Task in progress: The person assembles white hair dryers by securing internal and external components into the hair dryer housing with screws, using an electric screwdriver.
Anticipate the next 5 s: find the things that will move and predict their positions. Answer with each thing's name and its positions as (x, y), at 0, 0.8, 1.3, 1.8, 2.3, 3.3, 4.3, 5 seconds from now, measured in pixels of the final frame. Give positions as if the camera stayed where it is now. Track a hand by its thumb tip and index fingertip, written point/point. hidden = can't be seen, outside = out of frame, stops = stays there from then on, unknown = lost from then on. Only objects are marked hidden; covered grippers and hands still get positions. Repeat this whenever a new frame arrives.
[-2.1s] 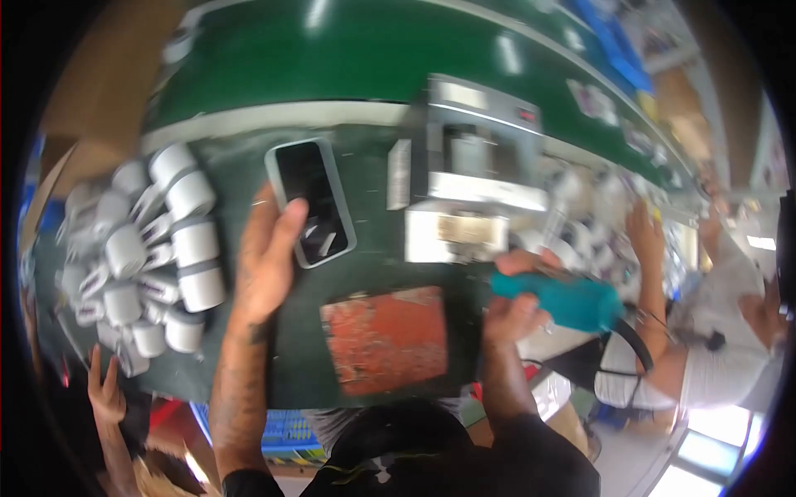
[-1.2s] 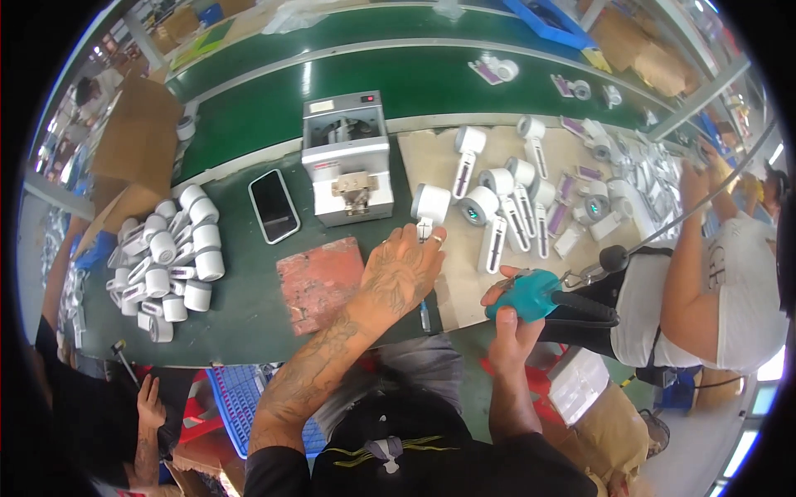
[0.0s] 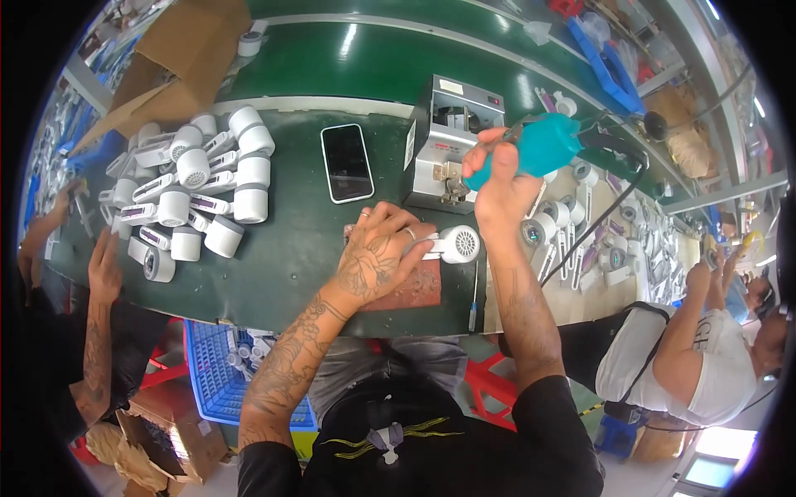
teal electric screwdriver: (530, 150) (518, 191) (506, 195) (525, 160) (528, 211) (509, 221) (528, 317) (521, 326)
white hair dryer: (448, 245) (444, 248) (441, 249) (447, 245) (444, 246) (434, 246) (188, 273) (109, 240)
left hand: (426, 246)/(432, 230) (425, 245)/(428, 231) (425, 244)/(427, 231) (421, 240)/(429, 229) (423, 240)/(428, 230) (422, 244)/(426, 228) (203, 299)/(190, 289) (115, 258)/(105, 256)
right hand: (509, 145)/(485, 134) (493, 191)/(465, 182) (479, 199)/(461, 198) (500, 151)/(481, 150) (506, 209)/(476, 199) (483, 225)/(465, 221) (524, 329)/(491, 297) (502, 339)/(482, 311)

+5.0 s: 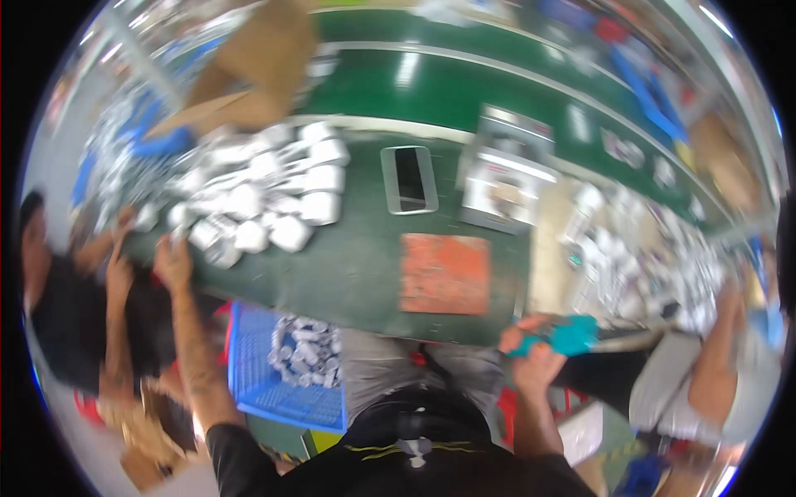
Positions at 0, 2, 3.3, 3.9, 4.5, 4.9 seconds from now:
teal electric screwdriver: (560, 337) (612, 257) (565, 219) (565, 235) (575, 235) (565, 226)
left hand: (180, 239)/(170, 235) (480, 268)/(483, 251) (481, 269)/(483, 252) (473, 269)/(478, 260) stops
right hand: (541, 346)/(525, 322) (602, 262)/(564, 229) (539, 218)/(522, 212) (547, 240)/(520, 219) (557, 241)/(530, 216) (536, 224)/(525, 218)

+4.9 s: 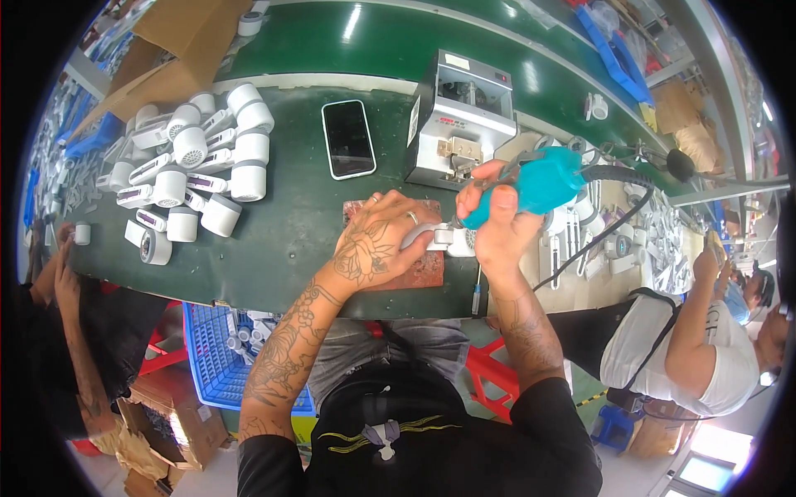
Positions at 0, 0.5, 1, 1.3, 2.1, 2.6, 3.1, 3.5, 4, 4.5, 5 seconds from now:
teal electric screwdriver: (530, 188) (517, 185) (544, 143) (530, 132) (526, 208) (574, 295) (549, 318) (521, 299) (521, 302) (543, 321) (568, 349)
white hair dryer: (448, 240) (445, 237) (449, 236) (451, 237) (446, 236) (464, 253) (342, 251) (241, 281) (197, 279) (124, 259) (124, 259)
white hair dryer: hidden hidden (548, 226) (548, 226) (548, 226) (548, 226) (548, 226) (548, 226) (548, 226) (540, 229) (532, 233)
left hand: (426, 238)/(430, 224) (428, 238)/(423, 225) (419, 231)/(426, 218) (422, 232)/(430, 218) (426, 232)/(433, 215) (433, 266)/(441, 249) (327, 277)/(316, 253) (243, 302)/(231, 285) (199, 295)/(195, 279) (192, 246)/(182, 225) (532, 261)/(522, 247)
right hand: (495, 186)/(481, 178) (491, 188)/(472, 186) (516, 132)/(492, 128) (505, 125)/(489, 126) (499, 213)/(477, 207) (576, 308)/(535, 268) (547, 337)/(513, 295) (521, 316)/(484, 278) (520, 321)/(485, 282) (527, 340)/(504, 299) (548, 368)/(536, 322)

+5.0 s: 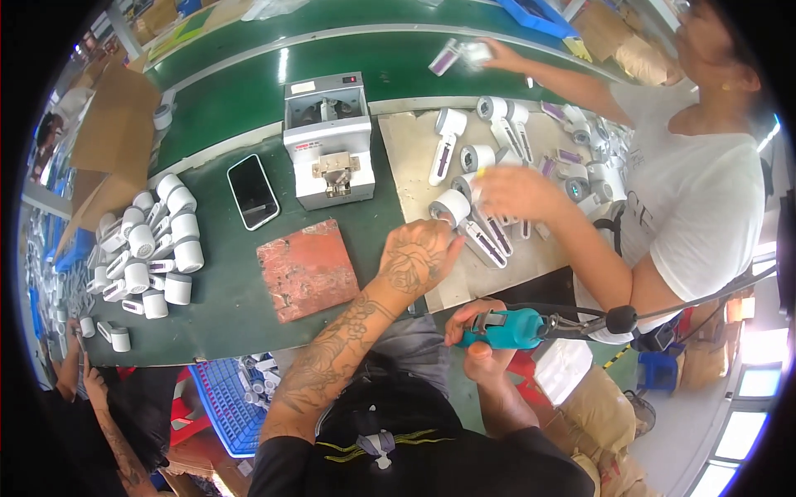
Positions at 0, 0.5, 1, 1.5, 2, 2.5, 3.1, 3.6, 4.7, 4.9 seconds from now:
teal electric screwdriver: (504, 329) (500, 320) (467, 281) (381, 126) (361, 131) (370, 166) (375, 150) (358, 127) (445, 225) (482, 279)
white hair dryer: (446, 214) (435, 201) (360, 251) (342, 236) (332, 240) (325, 247) (321, 243) (310, 246) (300, 291) (203, 340)
left hand: (458, 243)/(444, 232) (439, 243)/(433, 217) (351, 267)/(342, 246) (340, 247)/(335, 231) (346, 258)/(338, 227) (348, 258)/(340, 231) (344, 255)/(336, 230) (331, 255)/(327, 230) (329, 295)/(333, 269) (225, 335)/(226, 317)
right hand: (476, 357)/(462, 308) (471, 349)/(456, 301) (443, 308)/(419, 269) (344, 134)/(343, 126) (328, 140)/(329, 148) (334, 183)/(336, 180) (340, 158)/(339, 160) (326, 136)/(328, 144) (460, 226)/(405, 214) (516, 297)/(455, 263)

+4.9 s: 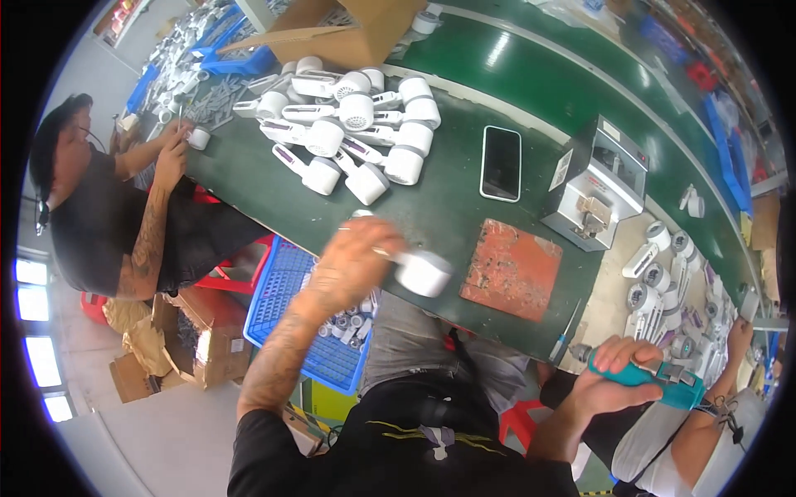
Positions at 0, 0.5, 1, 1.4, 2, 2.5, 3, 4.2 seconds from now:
teal electric screwdriver: (649, 378) (632, 394) (627, 427) (631, 402) (662, 338) (658, 211) (654, 251) (637, 245)
white hair dryer: (414, 268) (322, 176) (322, 176) (322, 176) hidden hidden hidden hidden
white hair dryer: (641, 306) (641, 306) (634, 299) (624, 304) (561, 283) (562, 276) (561, 274) (556, 276)
left hand: (384, 260)/(403, 246) (483, 242)/(486, 222) (635, 333)/(617, 315) (606, 304)/(612, 286) (534, 279)/(541, 263) (545, 284)/(553, 257) stops
right hand: (660, 402)/(640, 355) (624, 407)/(611, 365) (615, 439)/(611, 395) (621, 414)/(607, 374) (660, 344)/(631, 298) (638, 197)/(624, 192) (638, 245)/(619, 225) (620, 240)/(597, 234)

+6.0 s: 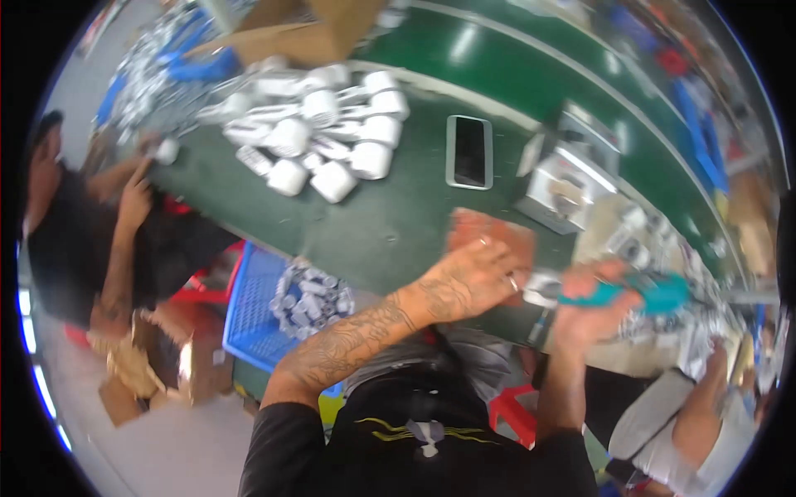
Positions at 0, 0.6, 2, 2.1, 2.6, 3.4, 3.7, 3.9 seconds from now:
teal electric screwdriver: (629, 294) (620, 353) (612, 340) (624, 337) (623, 285) (624, 277) (631, 282) (658, 252)
white hair dryer: (539, 288) (225, 186) hidden hidden hidden hidden hidden hidden
left hand: (494, 284)/(518, 263) (232, 206)/(229, 180) (515, 286)/(518, 266) (518, 285)/(523, 265) (520, 290)/(519, 274) (520, 295)/(516, 281) (523, 290)/(527, 270) (524, 265)/(528, 248)
right hand: (630, 296)/(597, 266) (623, 363)/(597, 326) (605, 354)/(582, 314) (615, 353)/(590, 306) (616, 300)/(585, 249) (614, 291)/(580, 245) (623, 289)/(589, 246) (661, 253)/(621, 217)

